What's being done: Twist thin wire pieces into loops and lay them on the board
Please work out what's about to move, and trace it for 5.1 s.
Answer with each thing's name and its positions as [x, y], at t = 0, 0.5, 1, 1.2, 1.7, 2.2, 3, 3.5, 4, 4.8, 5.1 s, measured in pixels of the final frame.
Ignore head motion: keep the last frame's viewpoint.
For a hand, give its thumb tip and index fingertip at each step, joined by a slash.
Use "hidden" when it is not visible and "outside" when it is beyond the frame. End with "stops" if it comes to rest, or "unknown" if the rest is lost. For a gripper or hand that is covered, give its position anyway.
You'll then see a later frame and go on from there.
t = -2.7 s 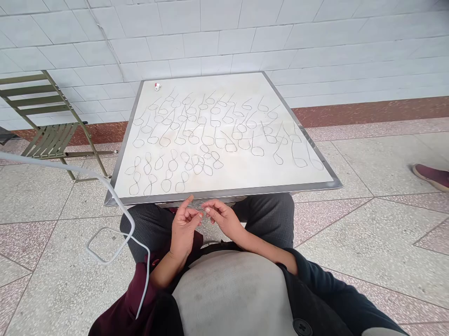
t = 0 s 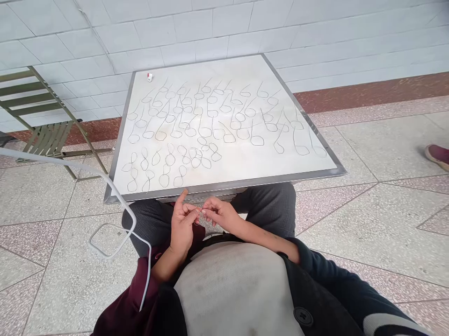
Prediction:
thin wire figure-eight loop: [199, 210] [199, 207] [202, 202] [201, 202] [200, 203] [200, 204] [200, 205] [197, 206] [197, 208] [198, 193] [199, 193]
left hand: [199, 208]/[187, 191] [198, 205]/[187, 190] [200, 204]/[188, 188] [194, 203]/[186, 189] [195, 205]/[188, 192] [196, 205]/[191, 193] [196, 205]/[191, 194] [194, 204]/[188, 193] [192, 204]/[185, 192] [191, 194]/[182, 182] [189, 197]/[179, 185]
right hand: [202, 214]/[205, 213] [203, 209]/[204, 209] [206, 203]/[204, 204] [205, 203]/[205, 204] [205, 204]/[201, 206] [204, 205]/[202, 206] [205, 203]/[204, 207] [203, 216]/[200, 211] [203, 210]/[201, 208] [204, 196]/[204, 194] [205, 186]/[206, 184]

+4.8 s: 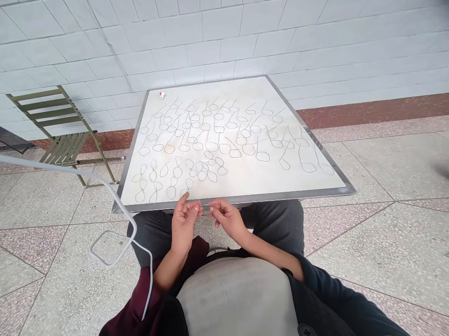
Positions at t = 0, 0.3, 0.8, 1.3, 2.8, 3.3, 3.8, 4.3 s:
thin wire figure-eight loop: [204, 206] [204, 206] [203, 204] [199, 198] [198, 189] stops
thin wire piece with loop: [234, 151] [234, 151] [234, 151] [234, 151] [234, 151] [234, 151] [234, 151] [247, 146]
left hand: [197, 207]/[188, 194] [195, 210]/[185, 197] [198, 211]/[194, 199] [198, 211]/[194, 197] [207, 223]/[209, 225] [205, 220]/[210, 221] [207, 217]/[208, 219] [208, 215]/[210, 217]
right hand: [210, 209]/[209, 207] [211, 199]/[211, 197] [204, 205]/[207, 200] [204, 205]/[203, 204] [229, 220]/[225, 221] [233, 213]/[227, 211] [240, 149]/[240, 151] [249, 147]/[248, 148]

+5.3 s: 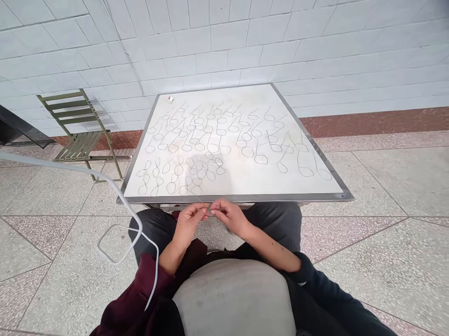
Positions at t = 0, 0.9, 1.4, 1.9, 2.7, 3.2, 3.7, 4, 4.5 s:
left hand: [207, 210]/[208, 207] [201, 209]/[195, 195] [204, 213]/[195, 196] [211, 220]/[208, 204] [213, 223]/[209, 204] [212, 221]/[206, 203] [212, 222]/[209, 206] [213, 223]/[210, 207] [214, 224]/[207, 201]
right hand: [212, 212]/[212, 211] [208, 215]/[208, 216] [207, 211]/[207, 211] [206, 211]/[203, 207] [211, 206]/[206, 198] [214, 212]/[206, 212] [216, 210]/[205, 211] [210, 207]/[206, 208] [205, 204]/[201, 202]

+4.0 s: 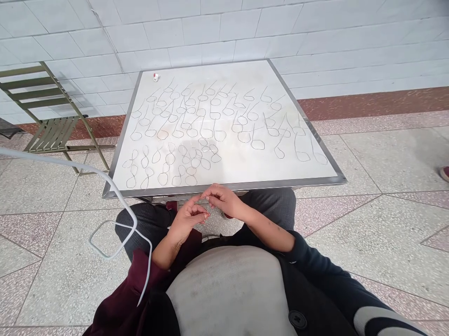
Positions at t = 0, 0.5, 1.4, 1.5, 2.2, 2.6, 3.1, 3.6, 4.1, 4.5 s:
left hand: [209, 215]/[206, 198] [211, 215]/[202, 191] [195, 204]/[185, 185] [192, 202]/[182, 185] [202, 208]/[184, 184] [206, 212]/[197, 191] [208, 212]/[198, 192] [209, 212]/[204, 193] [205, 210]/[195, 189] [205, 208]/[198, 189]
right hand: [206, 198]/[202, 200] [201, 195]/[196, 193] [206, 194]/[211, 197] [205, 196]/[208, 201] [200, 193]/[201, 196] [205, 197]/[198, 199] [210, 204]/[206, 207] unknown

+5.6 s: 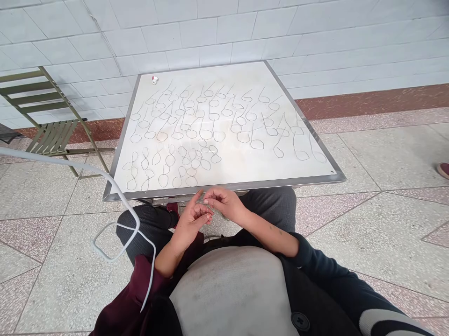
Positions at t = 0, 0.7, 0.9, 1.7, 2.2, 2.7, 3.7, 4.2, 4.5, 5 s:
thin wire piece with loop: [204, 203] [199, 207] [203, 207] [198, 206] [202, 204] [201, 201] [194, 200] [203, 196] [200, 203] [200, 202]
left hand: [211, 214]/[202, 190] [211, 214]/[201, 193] [210, 213]/[203, 194] [204, 210]/[188, 188] [208, 214]/[194, 189] [199, 208]/[200, 193] [204, 210]/[190, 189] [205, 213]/[194, 190] [204, 215]/[194, 192] [203, 212]/[187, 189]
right hand: [205, 200]/[205, 201] [203, 211]/[197, 217] [200, 205]/[198, 210] [200, 210]/[202, 210] [199, 201]/[202, 204] [198, 196]/[201, 199] [192, 196]/[195, 197] [202, 181]/[204, 181] [205, 195]/[194, 199] [205, 195]/[202, 200]

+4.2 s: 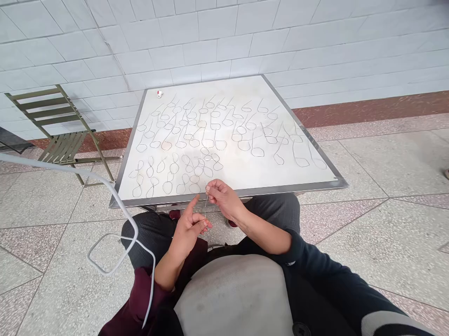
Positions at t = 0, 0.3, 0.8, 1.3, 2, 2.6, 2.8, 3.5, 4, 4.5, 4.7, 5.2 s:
thin wire piece with loop: [206, 203] [204, 209] [204, 208] [201, 209] [204, 207] [200, 209] stops
left hand: [209, 219]/[198, 197] [208, 221]/[198, 199] [207, 218]/[191, 196] [202, 212]/[184, 194] [202, 211]/[191, 195] [201, 211]/[187, 194] [202, 212]/[191, 197] [196, 212]/[188, 197] [199, 212]/[188, 197] [200, 211]/[184, 195] [200, 211]/[186, 196] [201, 209]/[185, 192]
right hand: [206, 188]/[208, 188] [209, 201]/[199, 206] [208, 202]/[206, 206] [203, 201]/[204, 203] [205, 202]/[206, 203] [201, 210]/[198, 211] [202, 211]/[198, 211] [200, 211]/[196, 209] [198, 211]/[196, 213] [198, 210]/[197, 212] stops

